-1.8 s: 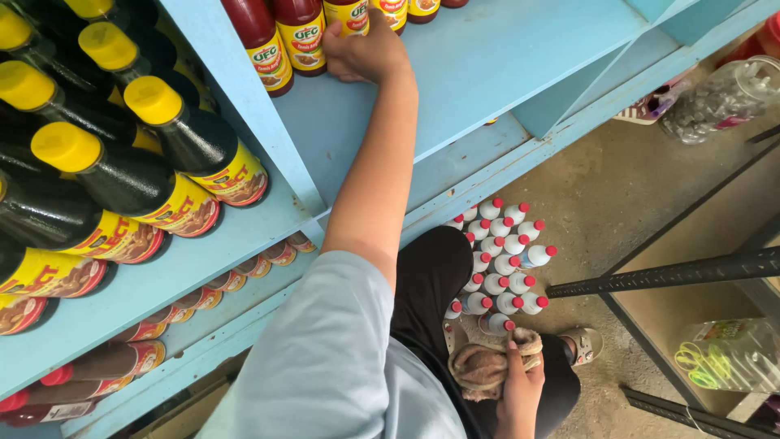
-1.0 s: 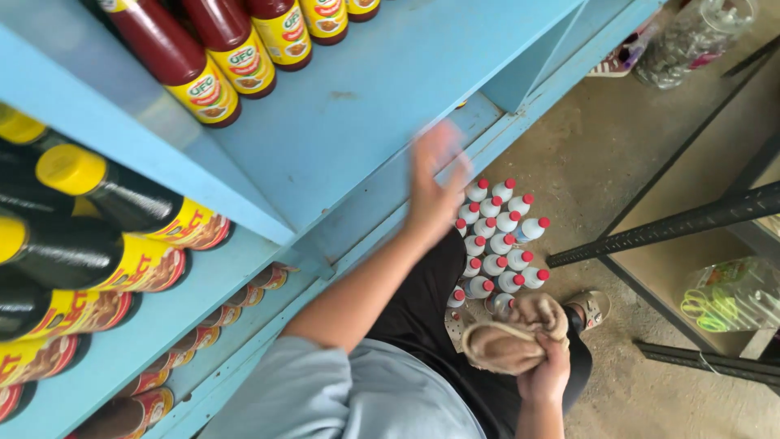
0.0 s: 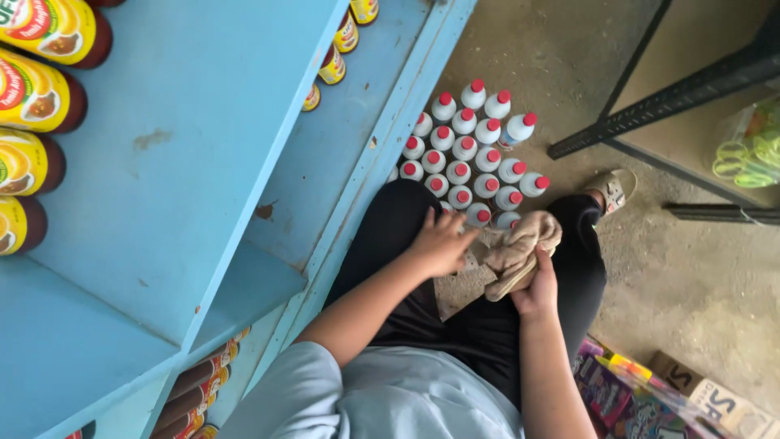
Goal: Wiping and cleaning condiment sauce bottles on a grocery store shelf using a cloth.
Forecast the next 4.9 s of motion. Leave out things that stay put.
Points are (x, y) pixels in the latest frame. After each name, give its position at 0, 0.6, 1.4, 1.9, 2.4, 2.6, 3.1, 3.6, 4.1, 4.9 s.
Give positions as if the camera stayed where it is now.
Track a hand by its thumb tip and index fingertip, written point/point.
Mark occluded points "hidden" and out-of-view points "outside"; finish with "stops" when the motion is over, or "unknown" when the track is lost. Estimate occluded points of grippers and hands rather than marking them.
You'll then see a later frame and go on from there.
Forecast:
beige cleaning cloth: (519, 251) (500, 251) (495, 261) (481, 283) (423, 304) (412, 284) (418, 286) (435, 310) (453, 312) (415, 323)
UFC ketchup bottle with yellow label: hidden hidden (353, 236) (383, 316) (372, 314) (375, 318) (378, 318) (380, 318) (380, 321) (404, 330)
left hand: (466, 264)/(479, 225) (288, 56)/(267, 46) (342, 208)/(343, 197) (406, 302)/(403, 264) (383, 273)/(375, 261) (398, 276)/(388, 265) (398, 277)/(388, 266) (396, 279)/(387, 270) (400, 287)/(389, 280) (433, 334)/(429, 292)
right hand: (539, 242)/(519, 231) (518, 241)/(504, 234) (513, 254)/(506, 241) (518, 274)/(517, 263) (425, 301)/(431, 282) (398, 309)/(407, 291) (402, 320)/(410, 303) (429, 311)/(443, 296) (445, 298)/(463, 277) (419, 333)/(424, 317)

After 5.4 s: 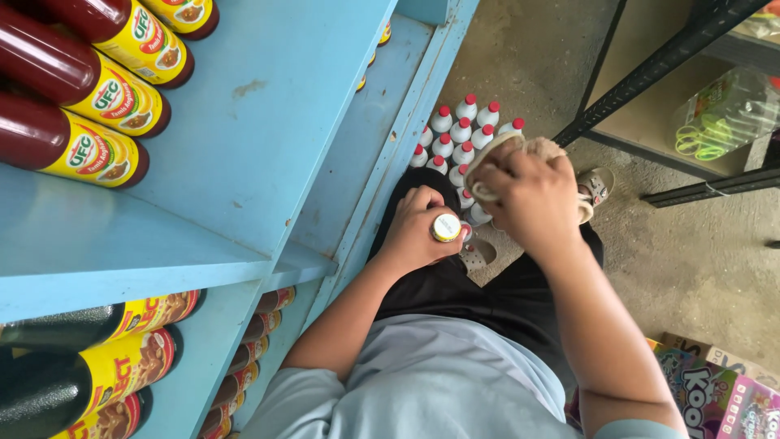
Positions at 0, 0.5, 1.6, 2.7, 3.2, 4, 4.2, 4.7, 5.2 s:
beige cleaning cloth: (512, 165) (469, 204) (481, 207) (444, 209) (453, 231) (445, 220) (453, 243) (451, 215) (454, 211)
UFC ketchup bottle with yellow label: (445, 237) (433, 244) (447, 241) (426, 238) (431, 231) (422, 234) (416, 234) (424, 234) (424, 233)
left hand: (461, 242)/(452, 223) (458, 244)/(445, 215) (467, 247)/(458, 224) (437, 212)/(431, 199) (445, 216)/(443, 192) (434, 223)/(428, 200) (411, 214)/(419, 202) (418, 200)/(431, 201) (418, 196)/(431, 199)
right hand: (470, 206)/(473, 189) (464, 225)/(461, 196) (484, 222)/(481, 197) (446, 213)/(447, 193) (452, 222)/(448, 193) (442, 239)/(447, 216) (445, 240)/(451, 227) (434, 240)/(443, 224) (430, 243)/(428, 225)

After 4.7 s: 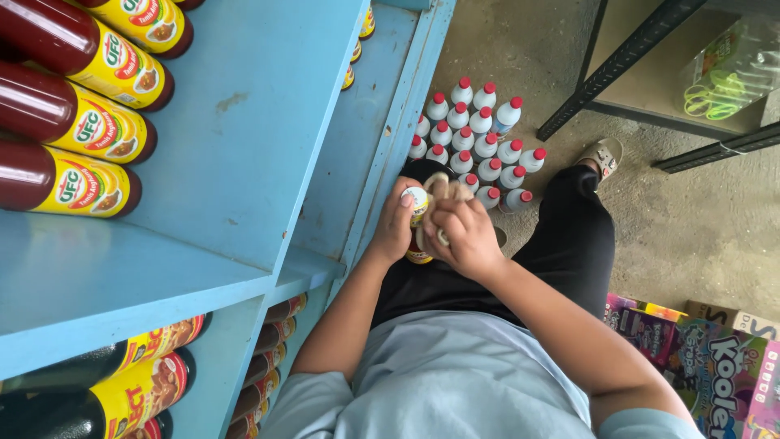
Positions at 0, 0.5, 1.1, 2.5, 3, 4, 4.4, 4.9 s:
beige cleaning cloth: (441, 205) (443, 201) (427, 201) (422, 219) (429, 219) (453, 283) (451, 295) (462, 276)
UFC ketchup bottle with yellow label: (417, 227) (417, 225) (411, 225) (405, 243) (411, 250) (424, 213) (448, 216) (437, 207)
left hand: (407, 193)/(421, 193) (406, 190)/(421, 191) (397, 191)/(412, 193) (395, 208)/(405, 202) (409, 219)/(417, 205) (420, 148)/(438, 158) (420, 156)/(460, 134) (462, 267)/(449, 202)
right hand: (427, 232)/(434, 215) (423, 235)/(418, 218) (415, 224)/(416, 211) (414, 240)/(418, 222) (425, 231)/(430, 215) (436, 282)/(428, 227) (442, 292)/(428, 246) (445, 276)/(456, 215)

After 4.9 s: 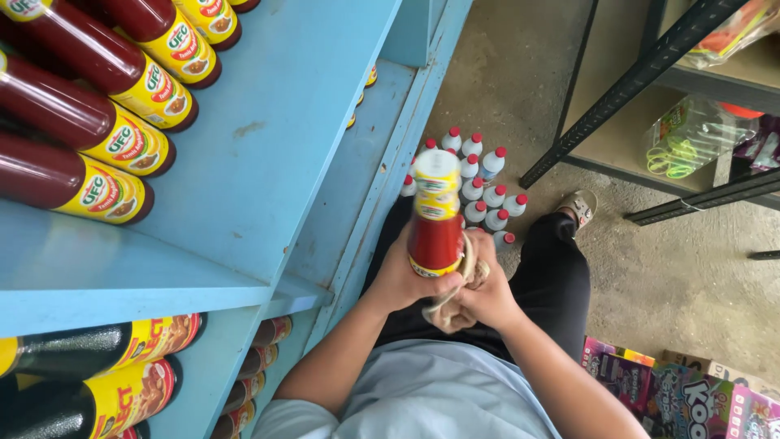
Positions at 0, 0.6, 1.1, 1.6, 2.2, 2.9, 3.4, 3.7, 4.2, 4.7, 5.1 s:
beige cleaning cloth: (456, 293) (439, 205) (491, 198) (472, 244) (457, 252) (472, 227) (499, 210) (467, 254) (473, 268) (466, 274) (522, 221)
UFC ketchup bottle with yellow label: (436, 226) (432, 253) (445, 250) (439, 242) (435, 225) (443, 248) (450, 259) (435, 237) (435, 240) (430, 237) (450, 272)
left hand: (458, 281)/(448, 222) (446, 298)/(448, 240) (446, 308)/(454, 253) (444, 298)/(451, 237) (448, 288)/(440, 225) (444, 300)/(457, 241) (440, 314)/(466, 273) (429, 293)/(461, 258) (416, 288)/(464, 267) (405, 277)/(471, 234) (404, 301)/(462, 313)
right hand: (440, 292)/(453, 235) (448, 226)/(457, 186) (496, 203)/(510, 192) (471, 224)/(477, 186) (456, 243)/(471, 225) (463, 223)/(475, 205) (494, 217)/(502, 203) (456, 275)/(454, 260) (459, 287)/(465, 278) (457, 282)/(460, 271) (531, 210)/(557, 162)

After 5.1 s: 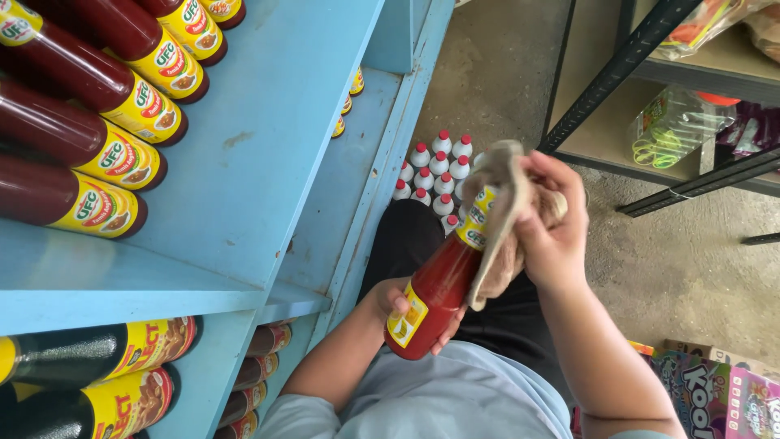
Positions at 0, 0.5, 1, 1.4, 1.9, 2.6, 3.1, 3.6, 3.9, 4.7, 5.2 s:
beige cleaning cloth: (508, 219) (497, 231) (452, 262) (447, 278) (449, 284) (503, 252) (500, 265) (520, 270) (480, 297) (465, 267) (415, 283)
UFC ketchup bottle with yellow label: (444, 274) (461, 272) (439, 225) (430, 225) (439, 228) (464, 276) (465, 267) (489, 273) (474, 245) (440, 241) (383, 222)
left hand: (400, 306)/(457, 314) (454, 332)/(465, 259) (425, 276)/(441, 228) (411, 276)/(441, 224) (418, 279)/(447, 227) (447, 304)/(469, 254) (449, 302)/(470, 254) (472, 301)/(495, 250) (452, 276)/(481, 245) (443, 291)/(453, 232) (373, 266)/(411, 223)
right hand: (516, 208)/(539, 160) (501, 231)/(513, 200) (441, 282)/(450, 260) (448, 291)/(450, 268) (443, 303)/(443, 286) (498, 254)/(517, 228) (493, 261)/(509, 238) (510, 274)/(528, 252) (477, 304)/(482, 285) (468, 274)/(476, 247) (480, 197)/(465, 190)

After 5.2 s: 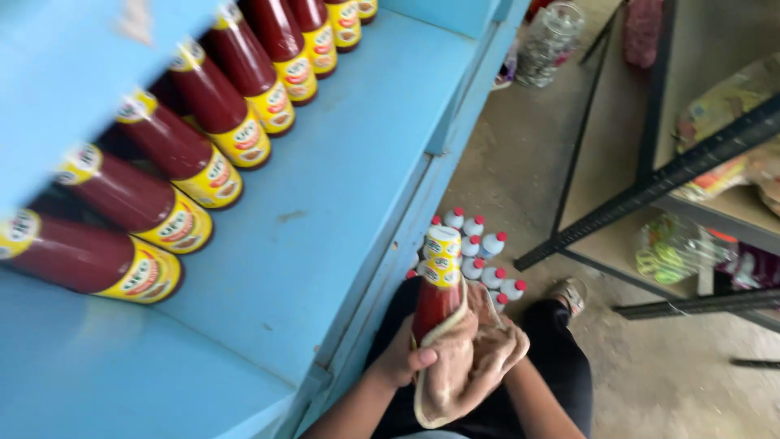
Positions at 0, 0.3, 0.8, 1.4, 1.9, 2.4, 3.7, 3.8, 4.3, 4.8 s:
beige cleaning cloth: (448, 363) (427, 354) (435, 350) (495, 366) (593, 383) (612, 380) (618, 390) (629, 421) (607, 419) (607, 384)
UFC ketchup bottle with yellow label: (436, 305) (424, 298) (433, 288) (492, 295) (592, 335) (601, 327) (609, 324) (629, 350) (624, 350) (606, 328)
left hand: (430, 355)/(460, 306) (410, 350)/(449, 307) (426, 339)/(454, 297) (492, 350)/(511, 313) (591, 399)/(585, 334) (594, 387)/(589, 331) (586, 363)/(597, 325) (603, 392)/(605, 346) (602, 388)/(602, 340) (583, 369)/(590, 327)
right hand: (512, 278)/(496, 267) (489, 297)/(474, 290) (460, 343)/(447, 340) (528, 297)/(510, 277) (598, 371)/(636, 339) (606, 370)/(652, 333) (591, 390)/(665, 364) (645, 385)/(706, 346) (629, 387)/(683, 349) (588, 375)/(642, 344)

